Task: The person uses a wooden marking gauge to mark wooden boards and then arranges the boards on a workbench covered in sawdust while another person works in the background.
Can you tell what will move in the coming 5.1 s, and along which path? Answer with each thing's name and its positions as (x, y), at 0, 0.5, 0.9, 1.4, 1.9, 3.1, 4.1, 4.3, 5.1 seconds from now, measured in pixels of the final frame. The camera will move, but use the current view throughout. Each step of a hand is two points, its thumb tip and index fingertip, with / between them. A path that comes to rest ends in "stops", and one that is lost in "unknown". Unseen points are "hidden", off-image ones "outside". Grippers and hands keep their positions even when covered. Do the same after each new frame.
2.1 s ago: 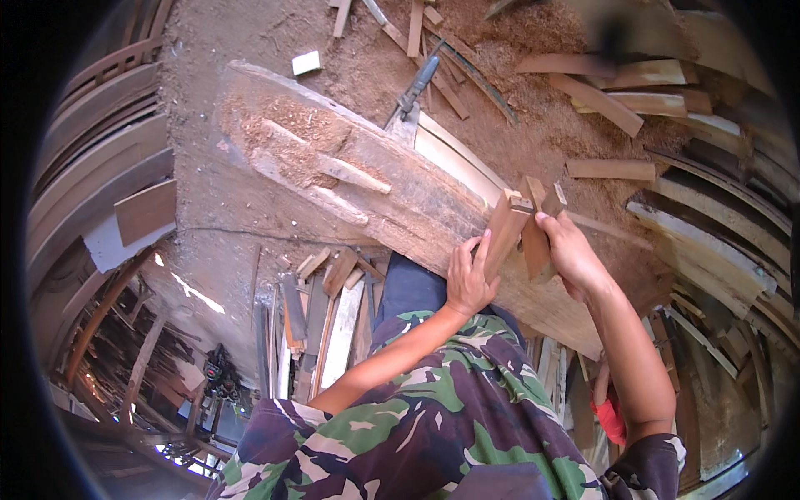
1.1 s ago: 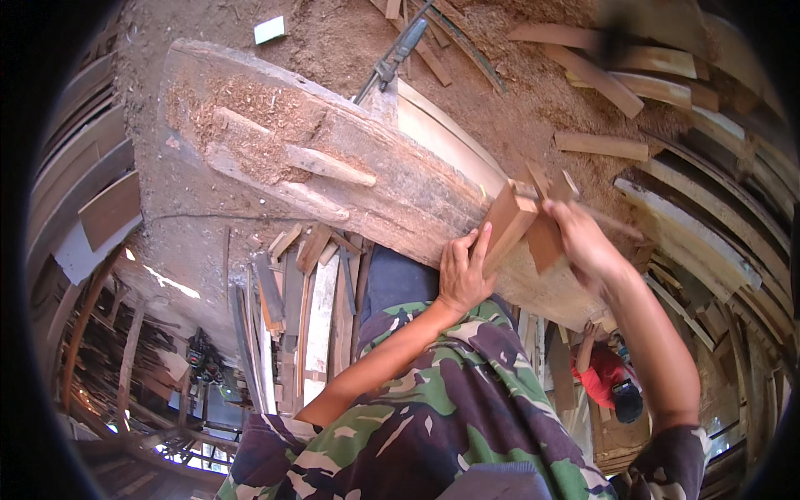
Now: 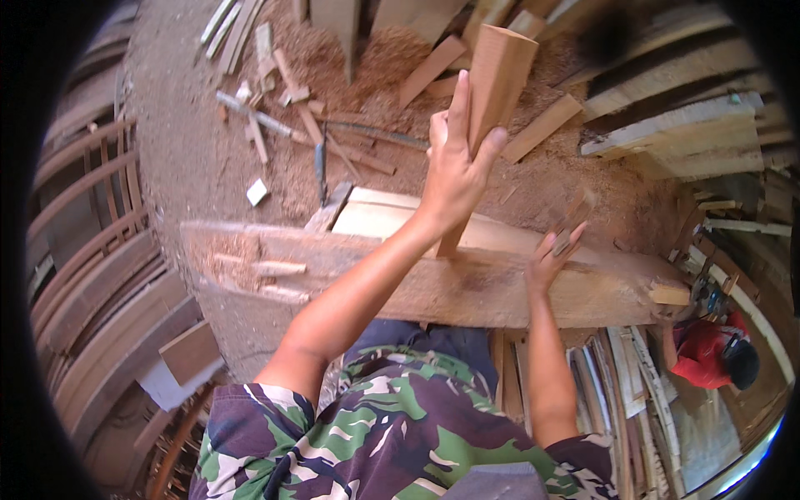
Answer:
wooden marking gauge: (569, 229) (558, 235) (557, 238) (553, 224) (534, 222) (414, 237) (412, 238) (412, 230) (421, 219)
brown wooden board: (485, 119) (555, 150) (545, 152) stops
tan wooden board: (442, 87) (442, 87) (477, 78) (427, 199) (399, 303) (372, 251) stops
left hand: (501, 141)/(455, 79) (573, 144)/(546, 111) (471, 58)/(475, 66) (449, 221)/(418, 176) (430, 282)/(382, 266) (439, 282)/(395, 246) stops
right hand: (552, 234)/(584, 223) (529, 250)/(561, 245) (527, 255)/(563, 247) (541, 233)/(568, 220) (531, 229)/(548, 204) (399, 218)/(419, 229) (394, 212)/(411, 226) (398, 211)/(419, 222) (399, 198)/(415, 206)

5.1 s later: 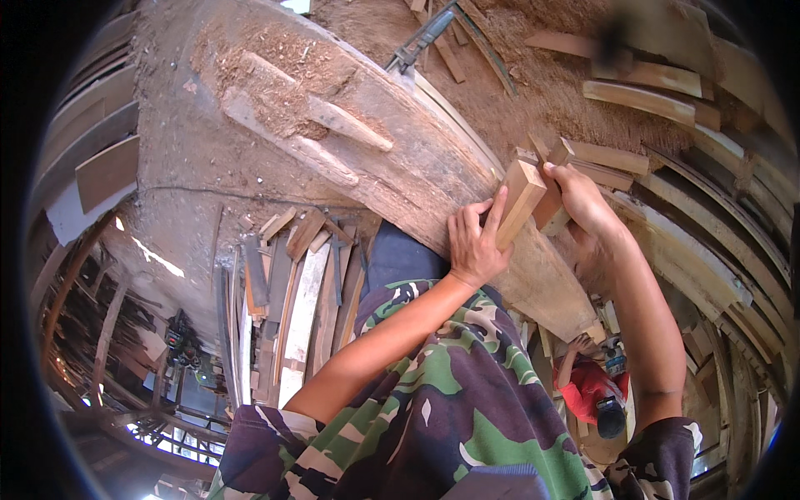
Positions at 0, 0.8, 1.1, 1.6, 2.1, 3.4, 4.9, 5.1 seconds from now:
wooden marking gauge: (548, 187) (605, 230) (574, 249) (542, 259) (564, 252) (548, 214) (552, 239) (584, 236)
tan wooden board: (518, 204) (476, 235) (425, 239) (434, 169) (455, 191) (501, 211) (501, 193) (496, 186)
left hand: (506, 239)/(500, 183) (498, 319)/(469, 323) (437, 329)/(404, 320) (441, 270)/(420, 264) (482, 205)/(469, 166) (485, 243)/(489, 200) (490, 233)/(491, 190) (492, 227)/(494, 187)
right hand: (549, 157)/(541, 167) (618, 237)/(605, 219) (588, 257)/(579, 236) (550, 268)/(546, 246) (579, 255)/(567, 242) (555, 191)/(542, 209) (557, 227)/(543, 230) (590, 243)/(600, 221)

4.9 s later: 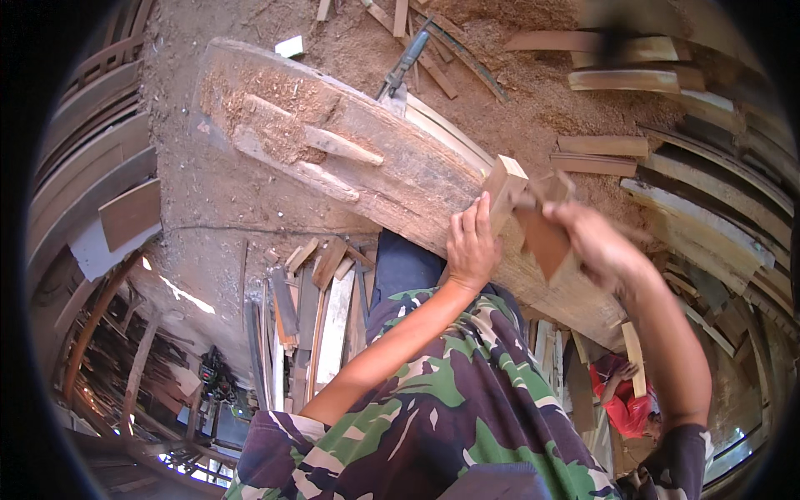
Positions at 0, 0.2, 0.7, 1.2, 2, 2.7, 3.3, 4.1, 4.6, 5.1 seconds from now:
wooden marking gauge: (546, 227) (584, 222) (603, 227) (596, 224) (587, 230) (605, 227) (595, 218) (553, 204) (545, 199) (552, 210)
tan wooden board: (501, 196) (494, 190) (563, 210) (590, 135) (591, 145) stops
pale yellowish wooden board: (624, 81) (624, 81) (624, 81) (624, 81) (638, 72) (613, 142) (483, 237) (513, 204) stops
left hand: (493, 236)/(483, 192) (492, 228)/(483, 187) (589, 240)/(617, 249) (605, 148)/(612, 133) (627, 86)/(624, 64) (655, 124)/(638, 74) (498, 224)/(471, 184) (512, 233)/(495, 195) stops
right hand: (547, 214)/(538, 221) (590, 228)/(599, 206) (588, 230)/(611, 231) (578, 231)/(602, 230) (567, 241)/(587, 239) (592, 229)/(613, 226) (597, 222)/(607, 210) (554, 179)/(542, 190) (540, 172)/(538, 182) (552, 185)/(548, 197)

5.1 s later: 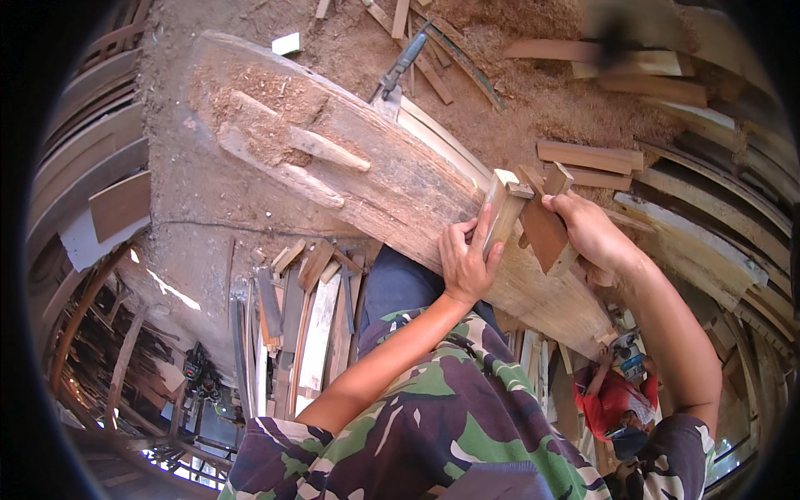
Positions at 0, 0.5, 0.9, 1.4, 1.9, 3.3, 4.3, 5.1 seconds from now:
wooden marking gauge: (545, 225) (545, 211) (537, 199) (596, 255) (549, 285) (540, 285) (544, 250) (532, 221)
pale yellowish wooden board: (502, 212) (502, 213) (504, 224) (488, 497) (421, 464) (451, 285) (486, 283) (499, 221)
left hand: (503, 243)/(486, 205) (505, 243)/(488, 204) (508, 243)/(484, 200) (494, 322)/(462, 318) (443, 323)/(376, 338) (441, 234)/(416, 209) (485, 245)/(469, 206) (499, 253)/(482, 211)
right hand: (547, 199)/(542, 211) (544, 192)/(541, 194) (525, 165)/(514, 178) (614, 256)/(593, 246) (563, 288)/(548, 276) (551, 294)/(543, 276) (559, 245)/(543, 238) (535, 201)/(529, 202)

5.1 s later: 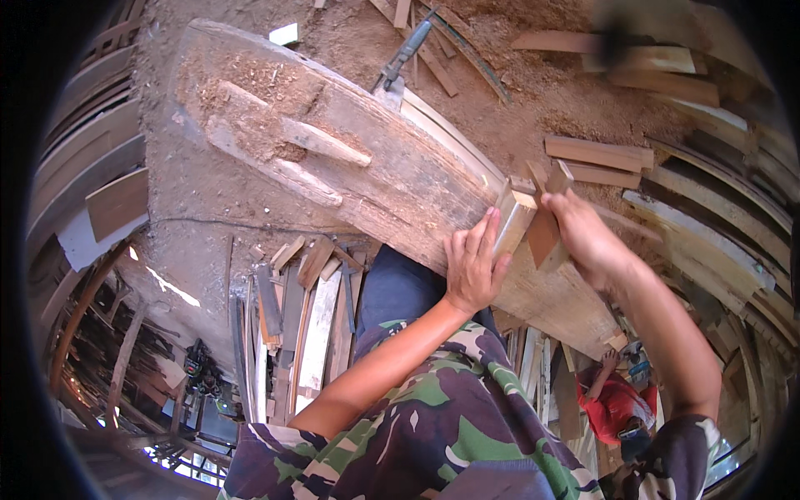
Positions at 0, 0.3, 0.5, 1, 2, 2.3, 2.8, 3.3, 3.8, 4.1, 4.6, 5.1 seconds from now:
wooden marking gauge: (545, 222) (546, 215) (555, 242) (563, 234) (550, 212) (555, 225) (593, 253) (608, 248) (602, 236) (598, 236) (591, 245) (597, 251)
pale yellowish wooden board: (512, 222) (513, 221) (515, 220) (516, 217) (519, 219) (519, 221) (506, 210) (605, 238) (593, 109) (610, 133) stops
reddish-brown wooden board: (556, 41) (556, 41) (556, 41) (556, 41) (556, 41) (556, 41) (556, 41) (556, 41) (556, 41) (556, 41) (573, 31) (582, 45)
left hand: (509, 255)/(491, 211) (511, 252)/(492, 207) (512, 255)/(494, 209) (513, 253)/(497, 208) (515, 252)/(497, 206) (516, 253)/(497, 208) (516, 248)/(501, 202) (603, 336)/(660, 356) (619, 156)/(637, 136) (634, 163)/(642, 140) (576, 47)/(560, 18) (586, 62)/(581, 32)
right hand: (549, 201)/(542, 202) (548, 201)/(541, 205) (564, 221)/(551, 220) (573, 216)/(561, 214) (558, 193)/(550, 200) (557, 193)/(546, 200) (597, 264)/(619, 232) (590, 248)/(618, 251) (578, 242)/(607, 244) (572, 242)/(602, 244) (570, 252)/(595, 255) (577, 256)/(602, 259)

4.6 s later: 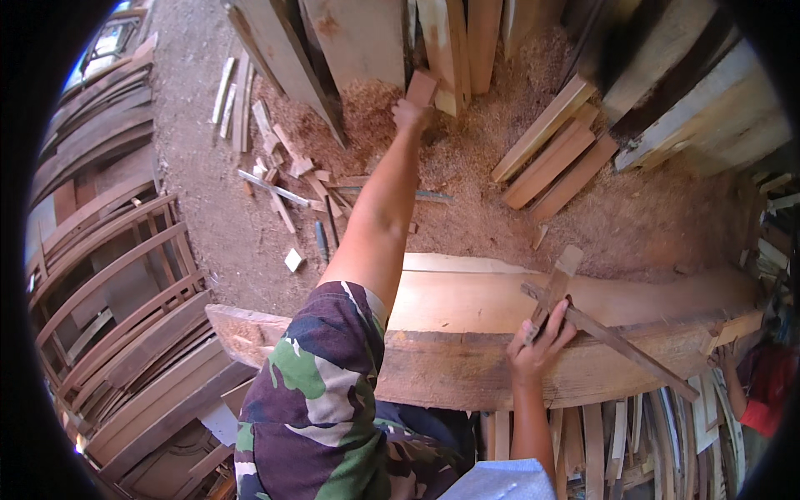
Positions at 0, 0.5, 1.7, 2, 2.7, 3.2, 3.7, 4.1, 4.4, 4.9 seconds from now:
wooden marking gauge: (552, 292) (559, 296) (443, 334) (408, 328) (412, 329) (421, 329) (425, 315) (427, 284) (445, 247) (520, 353)
reddish-brown wooden board: (419, 97) (422, 107) (422, 336) (436, 334) (445, 338) (444, 337) (443, 334) (441, 327) (417, 329) (331, 440)
left hand: (432, 107)/(401, 101) (435, 116)/(410, 98) (433, 357)/(383, 332) (443, 370)/(396, 336) (448, 373)/(405, 337) (448, 373)/(404, 335) (450, 374)/(403, 335) (448, 366)/(399, 329) (436, 362)/(381, 334) (334, 451)/(301, 442)
right hand: (528, 321)/(563, 301) (535, 320)/(571, 300) (443, 329)/(449, 321) (388, 316)/(409, 311) (392, 308)/(416, 312) (398, 304)/(430, 315) (402, 301)/(432, 302) (407, 264)/(424, 274) (435, 243)/(455, 229) (531, 359)/(521, 347)

